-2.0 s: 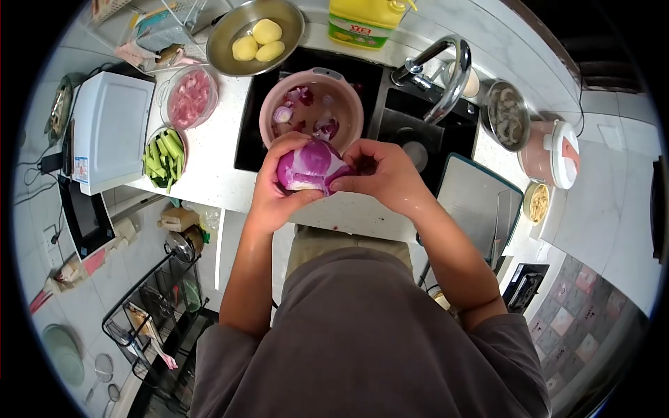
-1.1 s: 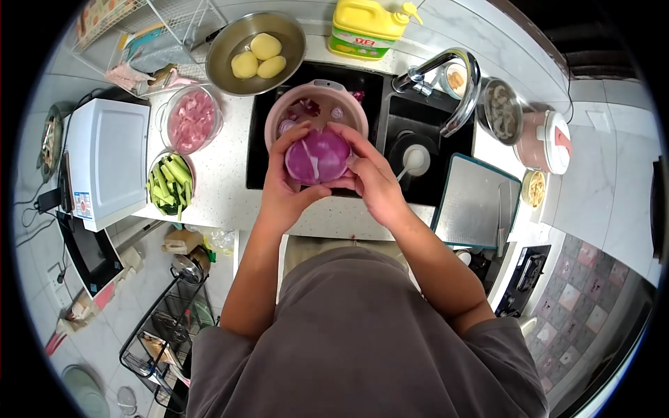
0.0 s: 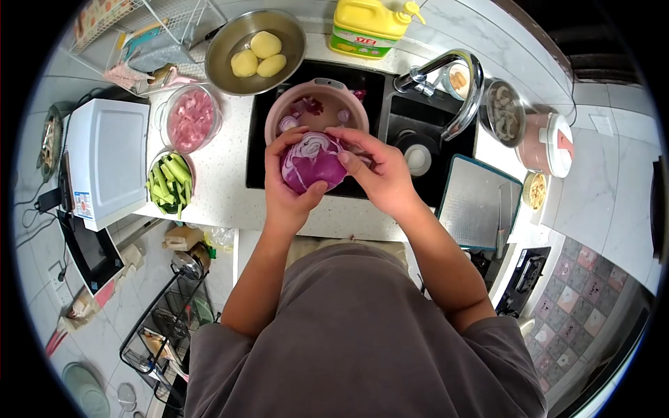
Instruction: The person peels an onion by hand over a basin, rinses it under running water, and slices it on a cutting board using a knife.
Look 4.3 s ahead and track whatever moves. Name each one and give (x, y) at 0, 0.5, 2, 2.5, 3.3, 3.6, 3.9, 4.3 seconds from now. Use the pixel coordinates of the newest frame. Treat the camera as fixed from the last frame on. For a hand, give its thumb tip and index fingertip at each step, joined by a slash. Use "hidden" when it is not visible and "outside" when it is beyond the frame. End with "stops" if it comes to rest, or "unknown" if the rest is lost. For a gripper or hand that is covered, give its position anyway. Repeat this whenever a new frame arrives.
red onion: (313, 162) (315, 162) (326, 174) (320, 183) (304, 177) (310, 178) (312, 174) (318, 172)
left hand: (330, 183)/(296, 134) (333, 189)/(294, 129) (330, 202)/(306, 137) (332, 206)/(311, 144) (312, 193)/(282, 135) (327, 189)/(296, 139) stops
right hand: (341, 155)/(331, 135) (347, 144)/(332, 127) (354, 155)/(344, 140) (352, 172)/(345, 153) (336, 164)/(320, 144) (343, 177)/(333, 155) (341, 170)/(335, 151) (353, 142)/(357, 132)

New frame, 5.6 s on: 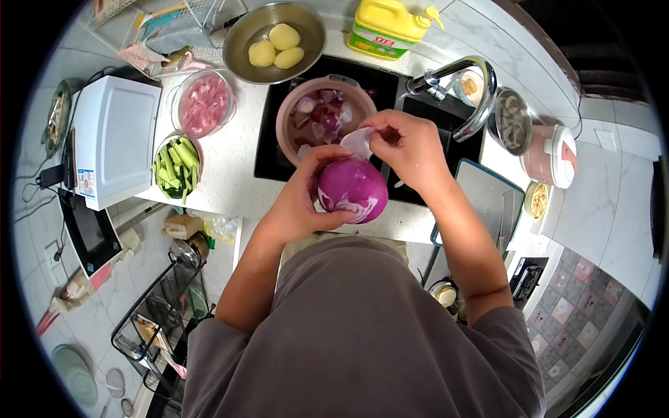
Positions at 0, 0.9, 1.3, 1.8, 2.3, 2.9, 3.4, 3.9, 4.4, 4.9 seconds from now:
red onion: (352, 190) (348, 178) (345, 159) (373, 154) (387, 129) (386, 127) (389, 125) (409, 139) (412, 152) (421, 159)
chrome faucet spout: (488, 80) (488, 80) (488, 80) (488, 80) (488, 80) (488, 80) (488, 80) (488, 80) (467, 81) (442, 81)
left hand: (351, 215)/(344, 151) (349, 213)/(349, 134) (349, 190)/(323, 127) (327, 155)/(326, 152) (323, 155)/(324, 147) (339, 151)/(337, 140) (366, 158)/(364, 153) (376, 146)/(366, 111) (400, 134)/(412, 140) (401, 142)/(427, 148)
right hand: (369, 140)/(366, 124) (370, 148)/(361, 149) (358, 180)/(352, 123) (399, 155)/(367, 125) (411, 121)/(381, 111) (402, 117)/(395, 108) (409, 114)/(392, 109) (420, 130)/(418, 125) (454, 116)/(454, 89) (452, 118)/(456, 87)

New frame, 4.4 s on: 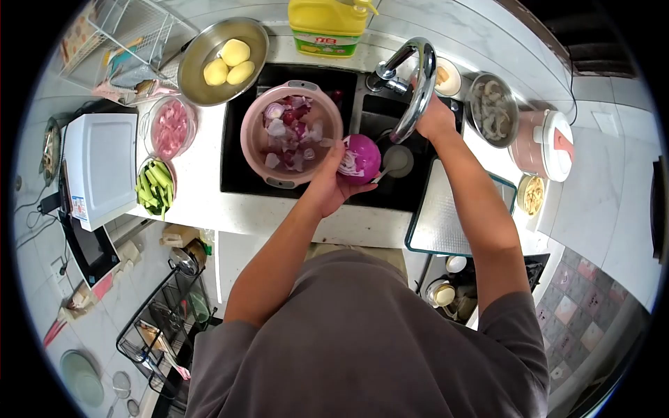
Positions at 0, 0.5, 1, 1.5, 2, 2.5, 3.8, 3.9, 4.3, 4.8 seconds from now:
red onion: (359, 158) (373, 164) (345, 154) (304, 134) (288, 131) (305, 126) (293, 129) (298, 129) (298, 126) (283, 148)
chrome faucet spout: (425, 69) (399, 73) (360, 67) (382, 66) stops
left hand: (338, 141)/(361, 144) (346, 147)/(380, 151) (312, 142)/(344, 136) (277, 123)/(308, 118) (266, 121)/(286, 117) (302, 117)/(295, 109) (296, 120)/(288, 107) (305, 124)/(292, 107) (307, 124)/(288, 105) (294, 157)/(272, 124)
right hand: (416, 110)/(415, 80) (416, 113)/(418, 78) (361, 128)/(362, 90) (318, 126)/(321, 134) (334, 103)/(331, 108) (322, 108)/(321, 103) (305, 124)/(304, 109) (309, 122)/(309, 110) (315, 105)/(317, 104) (339, 104)/(336, 100)

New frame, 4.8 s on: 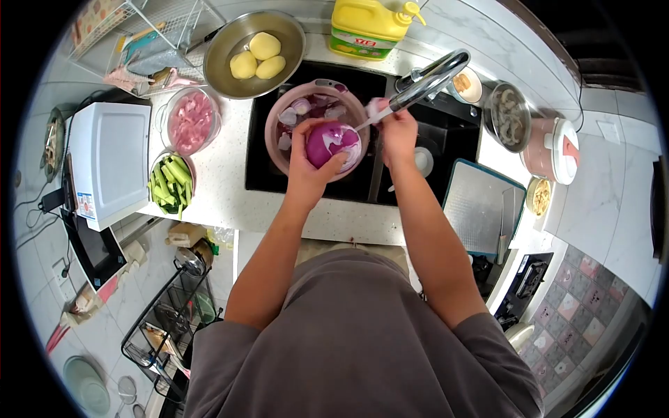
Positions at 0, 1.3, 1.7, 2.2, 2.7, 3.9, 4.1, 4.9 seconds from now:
red onion: (333, 146) (356, 140) (368, 122) (363, 116) (335, 121) (329, 147) (331, 154) (458, 219)
left hand: (346, 156)/(322, 121) (371, 152)/(355, 115) (353, 91)/(370, 100) (339, 94)/(369, 98) (334, 105)/(334, 104) (343, 149)/(315, 125) (337, 148)/(316, 130) (464, 221)/(454, 203)
right hand: (379, 106)/(376, 102) (385, 114)/(370, 110) (368, 99)/(363, 96) (404, 126)/(408, 105) (435, 97)/(443, 84) (351, 149)/(346, 128) (346, 152)/(353, 135) (504, 244)/(512, 233)

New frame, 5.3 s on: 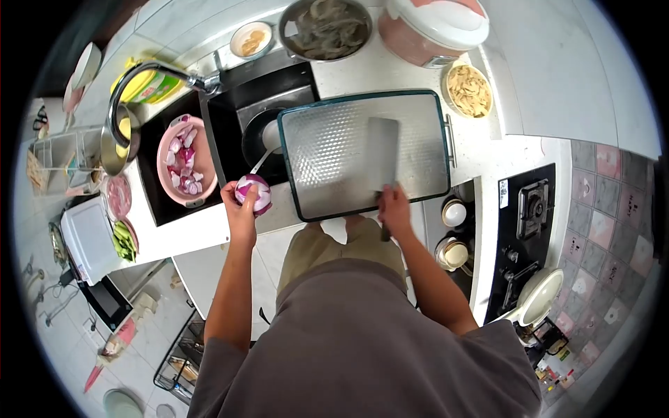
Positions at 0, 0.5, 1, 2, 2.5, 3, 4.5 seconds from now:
red onion: (253, 194) (182, 231) (169, 231) (153, 202) (159, 172) (162, 164) (375, 152)
steel cleaver: (383, 162) (193, 166) (185, 119) (147, 168) (211, 104) (206, 115) (384, 152)
left hand: (250, 187)/(237, 183) (173, 229)/(170, 223) (160, 228)/(162, 222) (139, 202)/(150, 195) (144, 168)/(157, 160) (145, 162)/(163, 153) (373, 173)/(378, 156)
right hand: (384, 185)/(383, 194) (217, 193)/(219, 195) (193, 119)/(204, 106) (160, 172)/(155, 164) (224, 102)/(232, 96) (219, 114)/(230, 114) (413, 190)/(403, 166)

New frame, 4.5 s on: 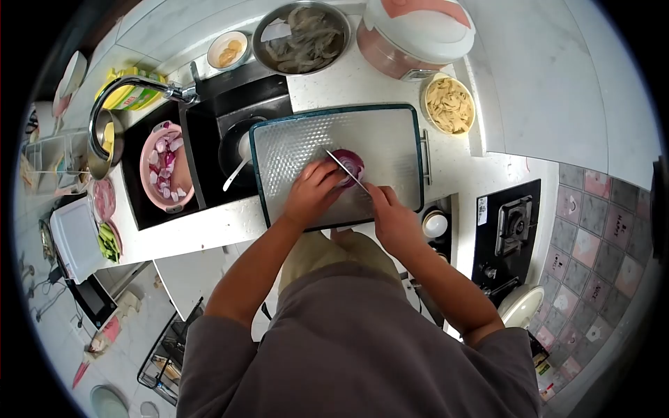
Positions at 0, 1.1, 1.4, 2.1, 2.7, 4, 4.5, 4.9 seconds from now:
red onion: (342, 170) (340, 170) (342, 169) (334, 177) (320, 176) (334, 184) stops
steel cleaver: (348, 172) (339, 168) (338, 166) (381, 164) (377, 170) (353, 193) (347, 188) (341, 179)
left hand: (339, 191)/(344, 175) (337, 190)/(342, 176) (337, 191)/(342, 175) (340, 195)/(329, 173) (321, 188)/(331, 170) (338, 196)/(341, 177) stops
right hand: (377, 212)/(368, 187) (369, 203)/(369, 190) (364, 198)/(364, 180) (391, 190)/(398, 177) (388, 199)/(393, 188) (375, 235)/(371, 208) (366, 235)/(364, 212) (356, 219)/(356, 198)

